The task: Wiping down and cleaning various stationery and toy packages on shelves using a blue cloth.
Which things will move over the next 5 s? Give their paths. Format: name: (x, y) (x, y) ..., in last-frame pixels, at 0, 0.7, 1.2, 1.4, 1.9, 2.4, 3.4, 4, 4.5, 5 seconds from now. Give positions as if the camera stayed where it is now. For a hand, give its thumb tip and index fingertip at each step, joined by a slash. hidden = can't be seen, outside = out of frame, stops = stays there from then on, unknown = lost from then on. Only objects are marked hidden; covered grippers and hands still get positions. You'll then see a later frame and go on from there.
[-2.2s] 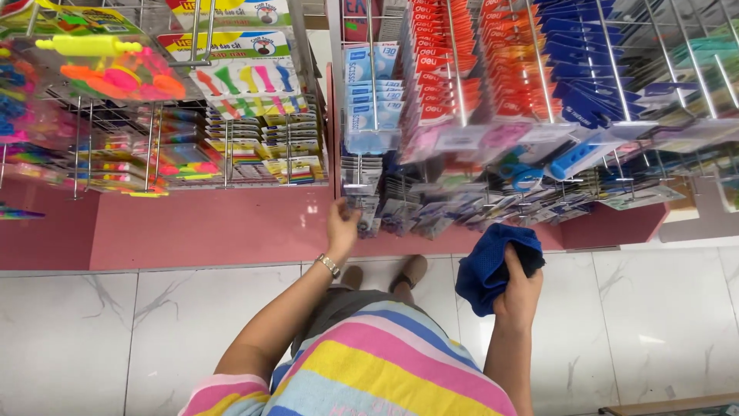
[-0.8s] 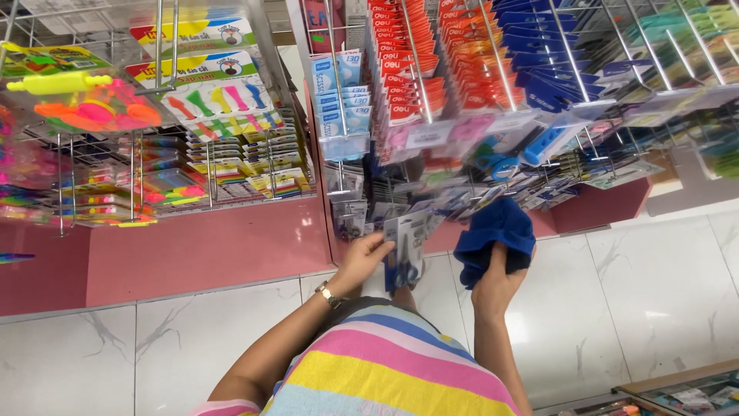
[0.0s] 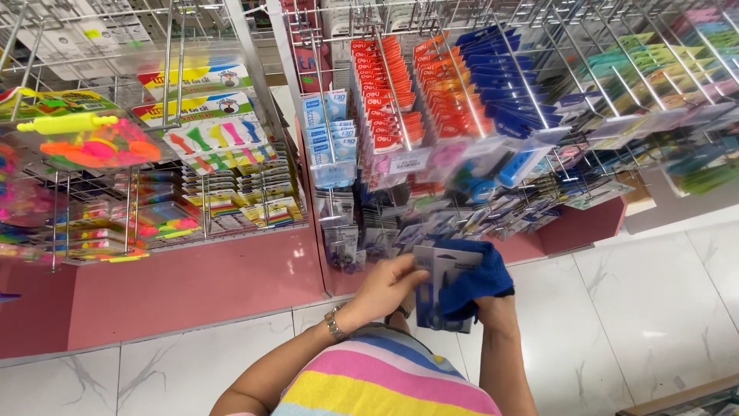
blue cloth: (476, 277) (438, 284) (430, 281) (423, 285) (419, 287) (420, 287) (451, 275) (454, 275) (453, 277) (499, 260)
gray-white pack of dark scissors: (442, 289) (395, 254) (345, 269) (334, 256) (338, 236) (336, 215) (333, 209) stops
green scissors pack with orange header: hidden hidden hidden hidden hidden hidden (420, 203) (416, 205) (420, 214) (445, 269)
left hand: (425, 273)/(415, 276) (377, 248)/(380, 251) (339, 257)/(342, 254) (324, 244)/(327, 240) (327, 227)/(329, 219) (322, 222)/(322, 218) (416, 216)/(411, 215) (410, 215)/(401, 212) (412, 215)/(411, 211) (434, 258)/(438, 254)
right hand: (461, 278)/(466, 251) (440, 289)/(435, 270) (433, 285)/(434, 268) (425, 289)/(425, 271) (421, 291)/(422, 272) (421, 291)/(423, 272) (452, 278)/(458, 261) (455, 276)/(460, 260) (454, 278)/(459, 262) (493, 262)/(503, 250)

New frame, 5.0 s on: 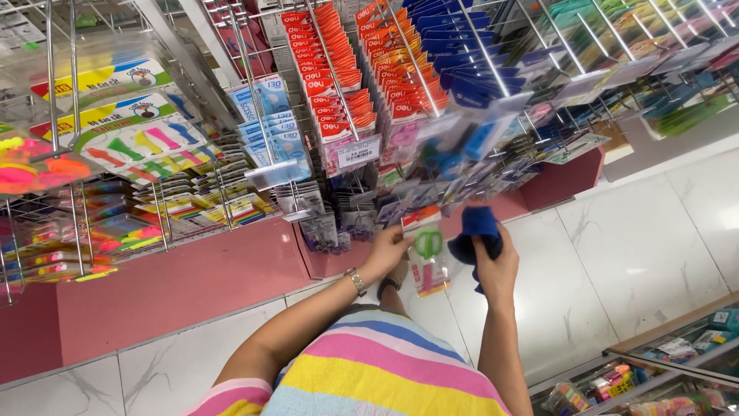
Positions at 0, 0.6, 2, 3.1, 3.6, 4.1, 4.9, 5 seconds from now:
blue cloth: (477, 237) (439, 253) (444, 259) (426, 264) (423, 265) (496, 246) (627, 286) (628, 283)
green scissors pack with orange header: (426, 248) (406, 239) (404, 208) (407, 187) (399, 182) stops
left hand: (414, 239)/(417, 234) (391, 235)/(398, 224) (399, 199)/(397, 200) (396, 183)/(395, 176) (395, 193)/(392, 186) (434, 220)/(427, 206) (479, 171)/(477, 171) (482, 179)/(480, 182)
right hand: (471, 240)/(480, 226) (431, 266)/(431, 243) (443, 264)/(453, 246) (426, 267)/(433, 252) (424, 269)/(434, 254) (488, 249)/(500, 237) (635, 277)/(637, 274) (637, 274)/(638, 270)

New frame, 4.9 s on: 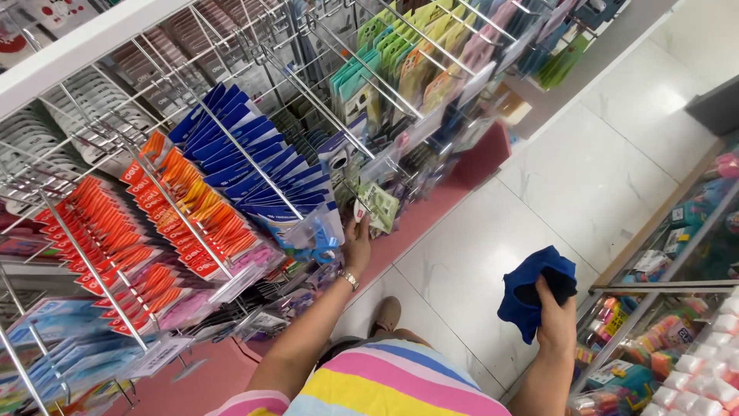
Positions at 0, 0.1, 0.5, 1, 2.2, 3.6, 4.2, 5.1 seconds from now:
blue cloth: (536, 289) (536, 286) (499, 269) (507, 280) (521, 287) (490, 287) (473, 290) (491, 279)
light green stationery pack: (376, 208) (383, 215) (440, 246) (480, 287) (384, 236) (361, 199) hidden hidden
purple-topped panda scissors pack: (344, 148) (344, 148) (344, 148) (344, 148) (344, 148) (344, 148) (353, 153) (388, 180)
left hand: (366, 219)/(367, 216) (371, 227)/(374, 227) (423, 247)/(427, 247) (465, 293)/(467, 294) (373, 233)/(373, 236) (390, 202)/(341, 185) (374, 174)/(350, 158) (377, 179)/(386, 172)
right hand: (539, 279)/(541, 271) (540, 275)/(541, 267) (490, 281)/(508, 255) (500, 281)/(510, 258) (508, 285)/(521, 273) (479, 288)/(495, 271) (462, 292)/(474, 278) (481, 280)/(491, 263)

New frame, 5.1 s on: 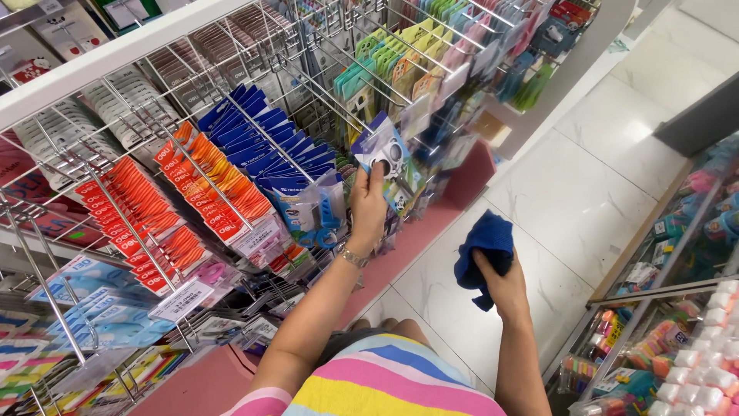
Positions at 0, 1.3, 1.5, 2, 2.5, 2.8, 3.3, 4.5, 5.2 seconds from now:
blue cloth: (485, 254) (468, 254) (456, 256) (480, 254) (469, 264) (468, 265) (475, 264) (524, 297) (510, 273)
purple-topped panda scissors pack: (388, 162) (433, 273) (422, 254) (383, 190) (387, 161) (382, 161) (361, 155) (345, 153) (345, 153)
yellow scissors pack with orange cartoon face: hidden hidden hidden hidden hidden (430, 88) (430, 88) (430, 102) (539, 245)
left hand: (378, 166)/(385, 162) (438, 251)/(440, 241) (421, 232)/(425, 224) (377, 179)/(377, 170) (378, 155)/(372, 143) (373, 157)/(365, 145) (380, 161)/(337, 157) (419, 116)/(414, 109) (494, 264)/(500, 255)
right hand: (476, 254)/(484, 241) (461, 255)/(465, 238) (449, 260)/(452, 241) (477, 247)/(481, 243) (463, 255)/(468, 247) (463, 256)/(467, 248) (470, 254)/(474, 249) (525, 285)/(528, 282) (507, 283)/(530, 257)

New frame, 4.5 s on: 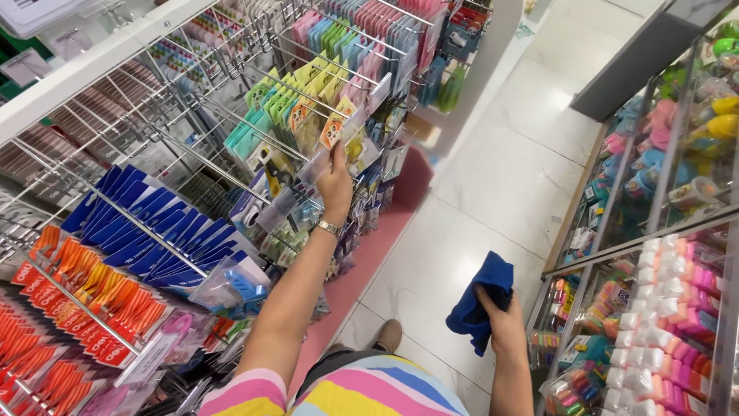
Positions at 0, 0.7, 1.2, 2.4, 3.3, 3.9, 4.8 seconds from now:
blue cloth: (482, 300) (461, 284) (457, 287) (485, 299) (475, 297) (471, 301) (467, 301)
yellow scissors pack with orange cartoon face: (344, 133) (473, 261) (436, 284) (365, 222) (355, 139) (355, 130) (334, 132)
left hand: (342, 142)/(337, 135) (444, 279)/(448, 268) (433, 275)/(441, 263) (346, 215)/(351, 217) (348, 139)/(351, 136) (347, 126)/(344, 136) (337, 119)/(330, 124)
right hand: (480, 288)/(483, 284) (461, 294)/(476, 265) (456, 306)/(471, 256) (482, 293)/(491, 271) (476, 289)/(483, 270) (470, 291)/(475, 274) (467, 293)/(472, 276)

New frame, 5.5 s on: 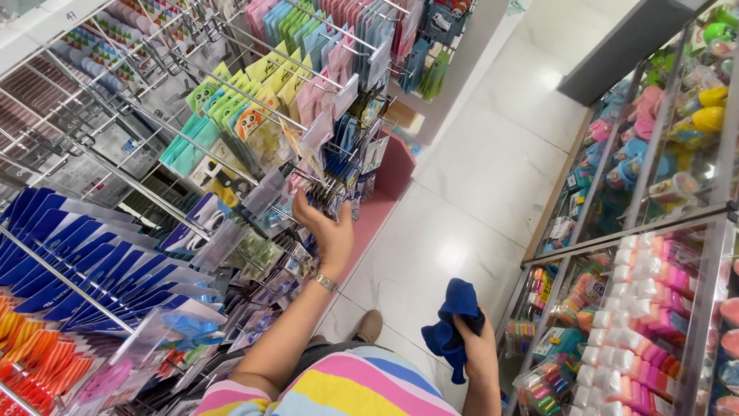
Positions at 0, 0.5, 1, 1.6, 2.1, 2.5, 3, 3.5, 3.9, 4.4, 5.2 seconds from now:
blue cloth: (453, 326) (489, 311) (483, 297) (476, 251) (481, 232) (463, 209) (496, 215) (481, 199) (508, 189) (511, 219) (500, 236)
pink scissors pack: (316, 110) (316, 110) (317, 103) (353, 115) (401, 146) (468, 187) (457, 248) (453, 233) (447, 220) (358, 138) (346, 113)
left hand: (347, 202)/(300, 189) (370, 154)/(326, 137) (344, 115)/(303, 112) (345, 124)/(343, 128) (386, 148)/(387, 139) (447, 197)/(455, 189) (453, 225)/(445, 227) (447, 215)/(444, 217) (448, 206)/(435, 213) (350, 137)/(351, 138) (341, 118)/(341, 120)
right hand: (456, 314)/(461, 301) (493, 297)/(497, 289) (486, 285)/(486, 281) (489, 239)/(482, 231) (495, 224)/(487, 220) (457, 211)/(474, 177) (492, 175)/(483, 172) (468, 197)/(468, 180) (505, 183)/(514, 170) (512, 211)/(516, 205) (503, 229)/(506, 223)

